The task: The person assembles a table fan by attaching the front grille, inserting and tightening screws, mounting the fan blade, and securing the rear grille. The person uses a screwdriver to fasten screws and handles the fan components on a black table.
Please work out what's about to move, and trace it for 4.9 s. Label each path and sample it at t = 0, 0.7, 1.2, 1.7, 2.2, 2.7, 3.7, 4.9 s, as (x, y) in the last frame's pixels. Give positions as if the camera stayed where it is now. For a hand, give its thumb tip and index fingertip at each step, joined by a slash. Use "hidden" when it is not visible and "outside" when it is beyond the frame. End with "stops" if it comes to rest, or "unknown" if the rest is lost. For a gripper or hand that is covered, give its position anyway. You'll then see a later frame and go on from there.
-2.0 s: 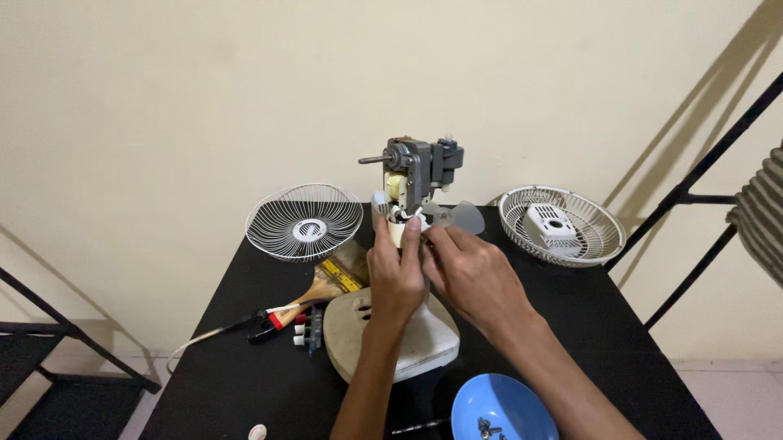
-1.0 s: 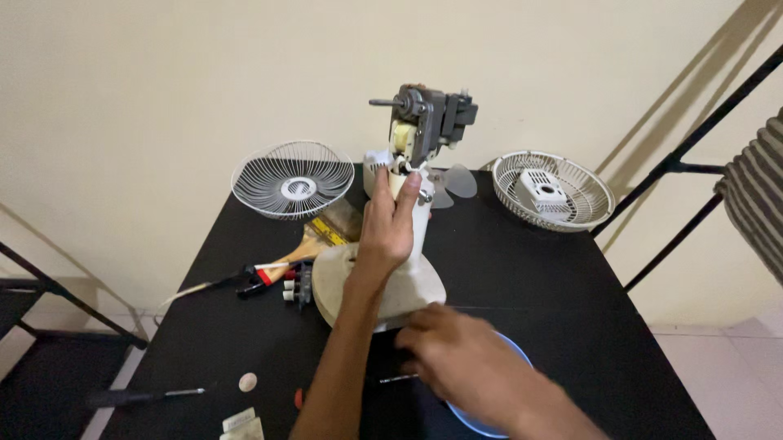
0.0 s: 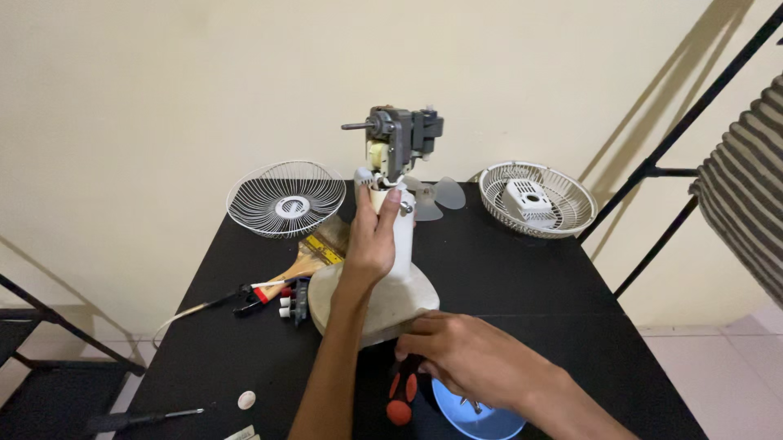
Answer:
red and black screwdriver: (405, 373) (570, 247) (566, 239) (544, 251) (547, 242) (544, 249) (560, 256) (546, 262)
left hand: (395, 189)/(393, 185) (392, 185)/(388, 187) (403, 189)/(372, 172) (400, 190)/(371, 171) (400, 189)/(364, 170) (383, 186)/(364, 173) (392, 200)/(374, 188) (399, 212)/(381, 195)
right hand: (426, 368)/(401, 356) (544, 255)/(620, 216) (538, 256)/(589, 237) (518, 273)/(562, 255) (517, 267)/(562, 246) (540, 290)/(569, 268) (526, 293)/(552, 260) (508, 292)/(533, 265)

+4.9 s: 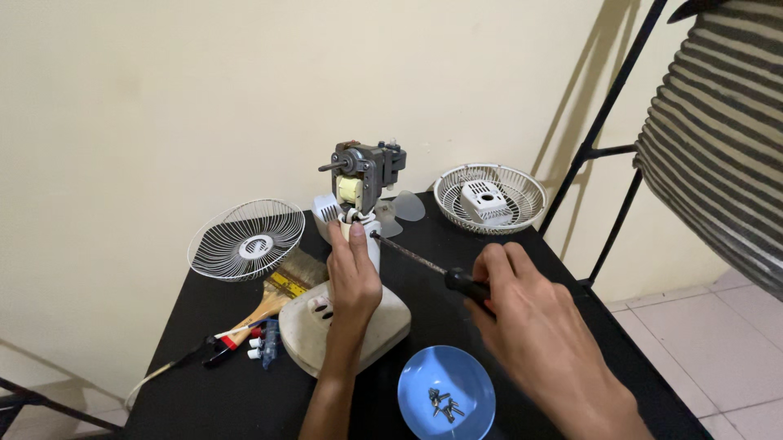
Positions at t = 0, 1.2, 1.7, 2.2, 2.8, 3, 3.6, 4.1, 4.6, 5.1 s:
left hand: (359, 236)/(340, 221) (367, 240)/(344, 225) (364, 239)/(340, 224) (366, 238)/(338, 221) (369, 242)/(339, 225) (364, 242)/(337, 225) (364, 234)/(352, 219) (364, 233)/(358, 221) (363, 230)/(350, 217) (363, 232)/(356, 221)
right hand: (463, 297)/(481, 268) (457, 302)/(487, 286) (466, 303)/(489, 288) (471, 305)/(489, 283) (468, 301)/(496, 304) (461, 316)/(486, 280) (464, 302)/(491, 289) (464, 304)/(485, 293) (457, 298)/(480, 286) (456, 308)/(479, 307)

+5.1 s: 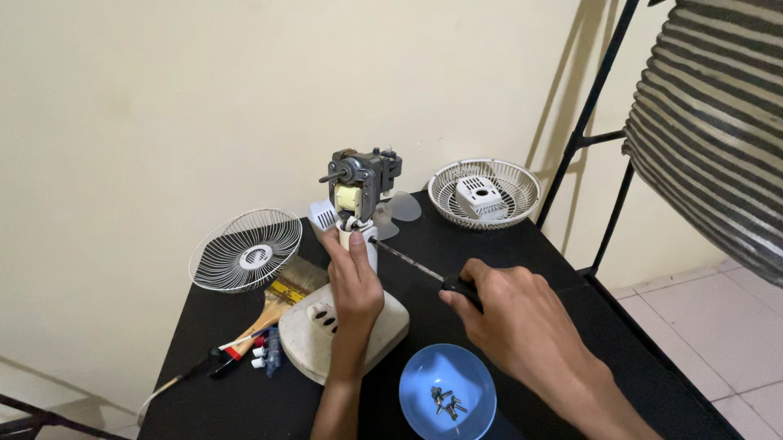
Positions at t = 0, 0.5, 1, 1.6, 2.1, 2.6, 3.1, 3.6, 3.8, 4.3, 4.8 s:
red and black screwdriver: (450, 284) (452, 287) (479, 253) (473, 248) (472, 253) (453, 285) (444, 295) (437, 296) (435, 304) stops
metal screw: (372, 240) (374, 241) (364, 248) (364, 248) (364, 248) (364, 248) (358, 257) (357, 257) (359, 255) stops
left hand: (355, 237)/(348, 226) (353, 236)/(346, 228) (349, 233)/(365, 238) (314, 247)/(354, 246) (312, 255)/(346, 237) (311, 255)/(329, 243) (311, 247)/(338, 242) (316, 251)/(318, 243) (322, 251)/(327, 246) (333, 252)/(320, 241) (320, 253)/(324, 243)
right hand: (450, 307)/(474, 304) (441, 296)/(467, 301) (479, 269)/(502, 274) (467, 256)/(492, 259) (467, 263)/(493, 269) (449, 297)/(476, 299) (437, 306)/(459, 312) (435, 315)/(454, 300) (437, 318)/(454, 307) (442, 316)/(459, 307) (439, 314)/(460, 304)

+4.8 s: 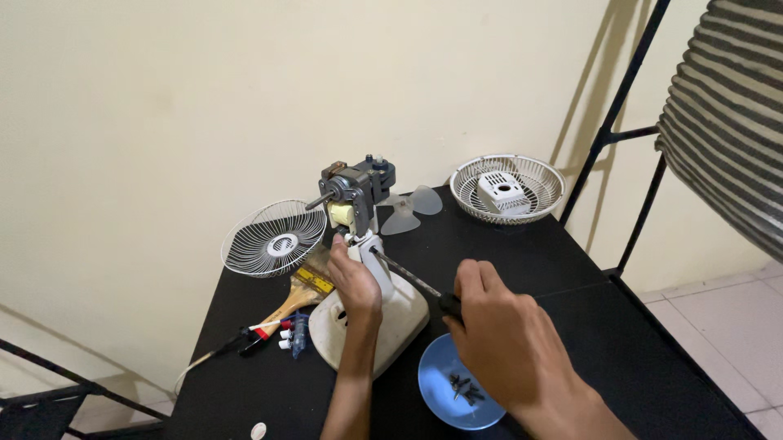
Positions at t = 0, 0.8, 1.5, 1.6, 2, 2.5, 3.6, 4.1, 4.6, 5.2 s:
red and black screwdriver: (447, 301) (450, 299) (465, 297) (480, 280) (484, 273) (478, 293) stops
left hand: (336, 246)/(340, 236) (334, 249)/(340, 235) (331, 243)/(352, 231) (327, 251)/(347, 234) (376, 244)/(361, 244) (378, 248)/(368, 243) (379, 347)/(354, 322) (417, 362)/(404, 335) (424, 369)/(419, 352) (399, 354)/(358, 314)
right hand: (447, 311)/(469, 302) (453, 312)/(469, 300) (455, 316)/(482, 300) (474, 301)/(503, 287) (479, 285)/(497, 275) (475, 306)/(488, 292) (506, 344)/(510, 311) (491, 353)/(485, 329) (481, 373)/(477, 355) (489, 365)/(480, 348)

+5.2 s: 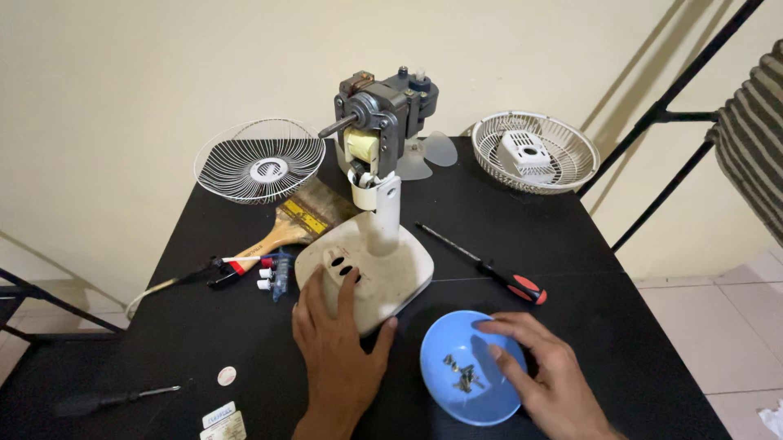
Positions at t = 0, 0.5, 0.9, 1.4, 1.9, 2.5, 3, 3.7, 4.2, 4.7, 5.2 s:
blue bowl of screws: (473, 367) (505, 322) (506, 316) (506, 325) stops
white plastic rear grille: (533, 152) (533, 152) (533, 152) (533, 152) (533, 152) (537, 154) (564, 118) (415, 242) (348, 271) (288, 245) (327, 153)
left hand: (391, 322)/(352, 271) (386, 330)/(352, 269) (385, 329)/(353, 268) (381, 331)/(352, 266) (376, 315)/(348, 270) (376, 314)/(349, 272) (378, 307)/(346, 271) (278, 286)/(309, 248) (264, 278)/(281, 261) (185, 285)/(226, 245) (250, 218)/(266, 199)
right hand: (491, 350)/(482, 329) (517, 325)/(526, 294) (539, 310)/(545, 280) (593, 291)/(587, 272) (553, 236)/(587, 214) (525, 209)/(535, 180) (578, 183)/(634, 162) (523, 281)/(580, 231) (434, 311)/(445, 246) (422, 308)/(415, 209) (384, 256)/(429, 145)

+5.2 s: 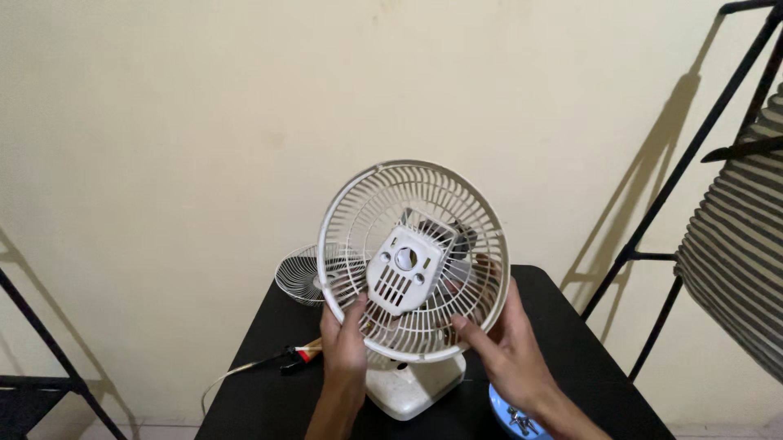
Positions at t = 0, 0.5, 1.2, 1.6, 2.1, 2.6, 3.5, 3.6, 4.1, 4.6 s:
table fan body with exposed motor: (422, 315) (422, 315) (422, 315) (422, 315) (422, 315) (422, 315) (422, 315) (422, 315) (420, 321) (436, 327)
white plastic rear grille: (412, 260) (407, 265) (415, 260) (418, 263) (423, 258) (415, 251) (424, 252) (425, 252) (424, 254) (447, 249)
left hand: (358, 298)/(364, 288) (366, 291)/(371, 285) (389, 278)/(394, 266) (391, 275)/(396, 262) (388, 271)/(393, 260) (384, 265)/(397, 262) (396, 268)/(411, 258) (398, 268)/(410, 258) (395, 274)/(406, 257) (417, 279)/(408, 258)
right hand: (457, 318)/(480, 258) (458, 317)/(475, 256) (459, 346)/(480, 269) (448, 333)/(468, 267) (459, 312)/(469, 266) (444, 314)/(461, 256) (439, 317)/(456, 289) (425, 335)/(458, 304) (409, 331)/(420, 319) (418, 324)/(415, 304)

